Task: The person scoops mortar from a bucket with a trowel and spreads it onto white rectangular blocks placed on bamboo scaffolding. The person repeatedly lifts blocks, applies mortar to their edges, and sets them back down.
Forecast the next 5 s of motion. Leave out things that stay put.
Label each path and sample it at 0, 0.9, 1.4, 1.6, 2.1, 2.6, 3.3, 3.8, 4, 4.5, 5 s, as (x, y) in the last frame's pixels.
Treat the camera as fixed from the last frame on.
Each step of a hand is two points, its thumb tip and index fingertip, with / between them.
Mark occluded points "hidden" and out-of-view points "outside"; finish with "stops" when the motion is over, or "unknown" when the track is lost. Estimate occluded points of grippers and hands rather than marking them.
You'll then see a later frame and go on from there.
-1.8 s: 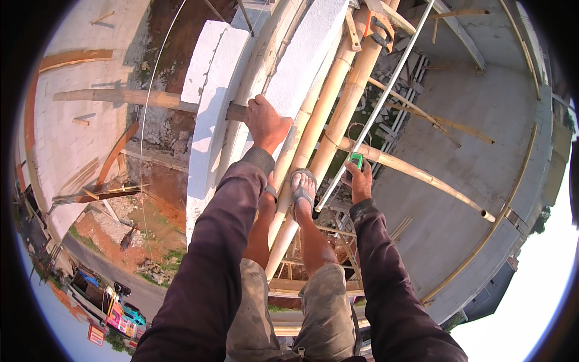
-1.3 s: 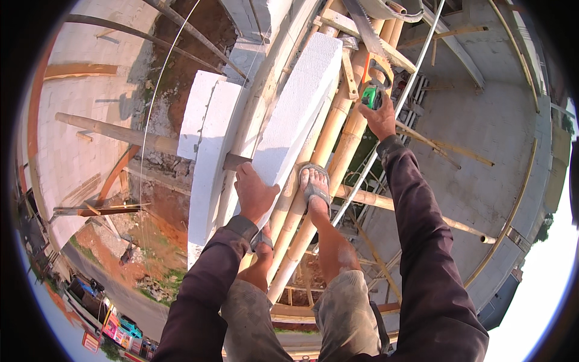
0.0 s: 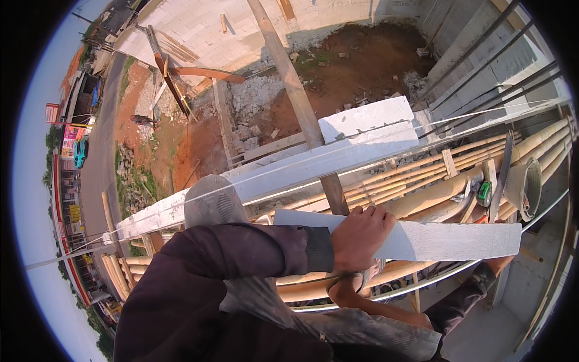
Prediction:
white rectangular concrete block: (403, 238) (416, 244) (426, 241) (423, 243) (412, 242) (421, 231) (432, 219) (440, 209) (440, 205) (429, 238) (429, 240)
left hand: (373, 254)/(382, 223) (414, 234)/(435, 225) (428, 224)/(450, 222) (422, 230)/(447, 231) (415, 241)/(442, 242) (434, 255)/(446, 252) (308, 259)/(311, 251) (302, 255)/(298, 251) (310, 256)/(310, 249) (437, 226)/(446, 223) (427, 224)/(442, 224)
right hand: (499, 233)/(502, 225) (445, 319)/(448, 311) (431, 321)/(435, 313) (429, 322)/(434, 314) (426, 322)/(430, 313) (433, 309)/(450, 307) (429, 310)/(457, 300) (435, 300)/(464, 287) (435, 300)/(464, 286) (421, 303)/(451, 290) (420, 298)/(446, 285)

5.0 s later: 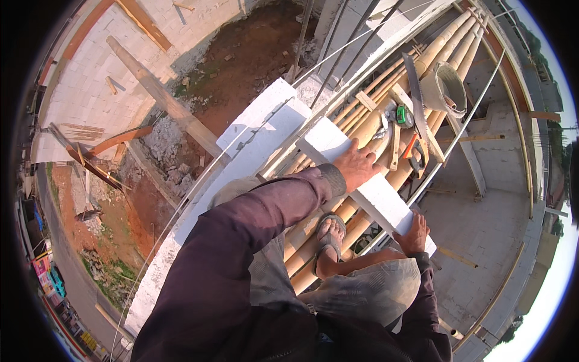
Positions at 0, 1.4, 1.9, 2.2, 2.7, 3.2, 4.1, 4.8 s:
white rectangular concrete block: (371, 186) (137, 242) (159, 229) (167, 219) (175, 216) (180, 215) stops
left hand: (357, 175)/(372, 167) (134, 267)/(111, 250) (151, 261)/(133, 243) (157, 256)/(140, 237) (162, 256)/(146, 238) (167, 256)/(151, 240) (169, 251)/(153, 237) (176, 246)/(155, 230)
right hand: (396, 235)/(412, 212) (160, 212)/(133, 198) (180, 212)/(159, 198) (185, 208)/(169, 197) (191, 179)/(185, 164) (212, 165)/(212, 152) (221, 153)/(219, 144) (227, 146)/(224, 138)

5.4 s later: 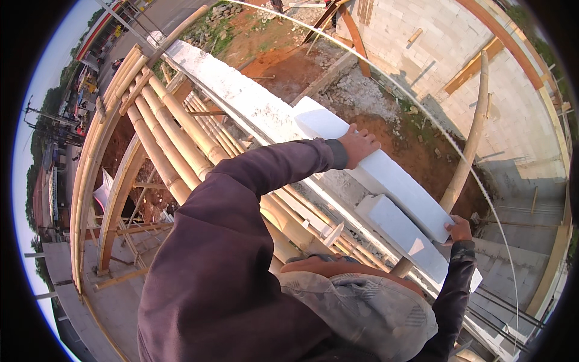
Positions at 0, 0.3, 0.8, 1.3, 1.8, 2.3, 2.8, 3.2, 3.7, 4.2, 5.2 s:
white rectangular concrete block: (380, 170) (351, 129) (282, 107) (309, 112) (307, 117) (408, 141) (500, 354) outside outside (413, 355) (419, 360)
left hand: (356, 160)/(373, 148) (312, 113)/(331, 96) (238, 88)/(256, 78) (271, 114)/(289, 89) (259, 102)/(276, 90) (301, 99)/(340, 77) (477, 259)/(518, 250) (464, 348)/(489, 346) outside (423, 351)/(421, 343) (427, 338)/(422, 329)
right hand: (444, 225)/(447, 218) (412, 194)/(431, 170) (321, 150)/(341, 130) (330, 150)/(344, 123) (321, 148)/(335, 124) (404, 167)/(426, 131) (472, 343)/(504, 326) outside outside/(403, 348) (386, 361)/(380, 349) outside

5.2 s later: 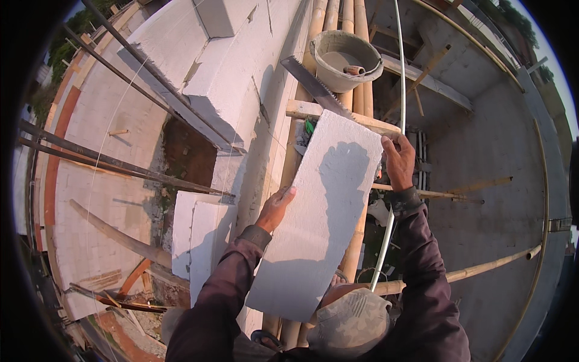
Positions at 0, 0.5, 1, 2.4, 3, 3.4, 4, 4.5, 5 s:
white rectangular concrete block: (317, 213) (319, 197) (315, 212) (272, 311) stops
gray mortar bucket: (346, 61) (343, 59) (352, 50) (281, 318) (270, 338) (276, 357) (290, 359) (285, 357) (301, 355)
trowel with wooden handle: (351, 70) (351, 70) (355, 62) (265, 358) outside outside outside (290, 357) (308, 359)
left hand: (294, 190)/(292, 189) (300, 221)/(286, 205) (307, 219)/(288, 206) (200, 331)/(193, 310) (220, 356)/(221, 336) (243, 355)/(251, 350) (265, 361)/(268, 360) (256, 357)/(260, 356) outside/(288, 360)
right hand: (386, 141)/(385, 140) (350, 60)/(352, 60) (368, 5)/(369, 4) (285, 349)/(290, 345) outside outside (304, 357)/(313, 353) outside/(310, 361) outside/(329, 358)

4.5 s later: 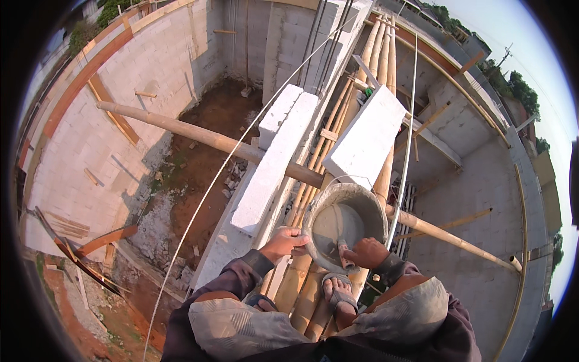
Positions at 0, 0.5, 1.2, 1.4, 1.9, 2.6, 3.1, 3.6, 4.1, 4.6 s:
gray mortar bucket: (346, 226) (362, 224) (369, 228) stops
trowel with wooden handle: (342, 243) (367, 234) (369, 241) (383, 230) (378, 199) (253, 159) (244, 180) (231, 203) (222, 209) (342, 185)
left hand: (308, 235)/(310, 239) (338, 243)/(341, 245) (339, 240)/(341, 243) (338, 246)/(338, 247) (276, 266)/(279, 267) (255, 359)/(250, 361) (253, 361)/outside (251, 361)/outside (250, 359)/(249, 360) (263, 313)/(260, 313)
right hand: (342, 258)/(358, 258) (372, 242)/(383, 240) (386, 248)/(388, 241) (407, 254)/(409, 252) (411, 207)/(410, 215) (263, 148)/(264, 143) (250, 169)/(252, 165) (235, 193)/(236, 190) (232, 197)/(232, 193) (386, 181)/(379, 172)

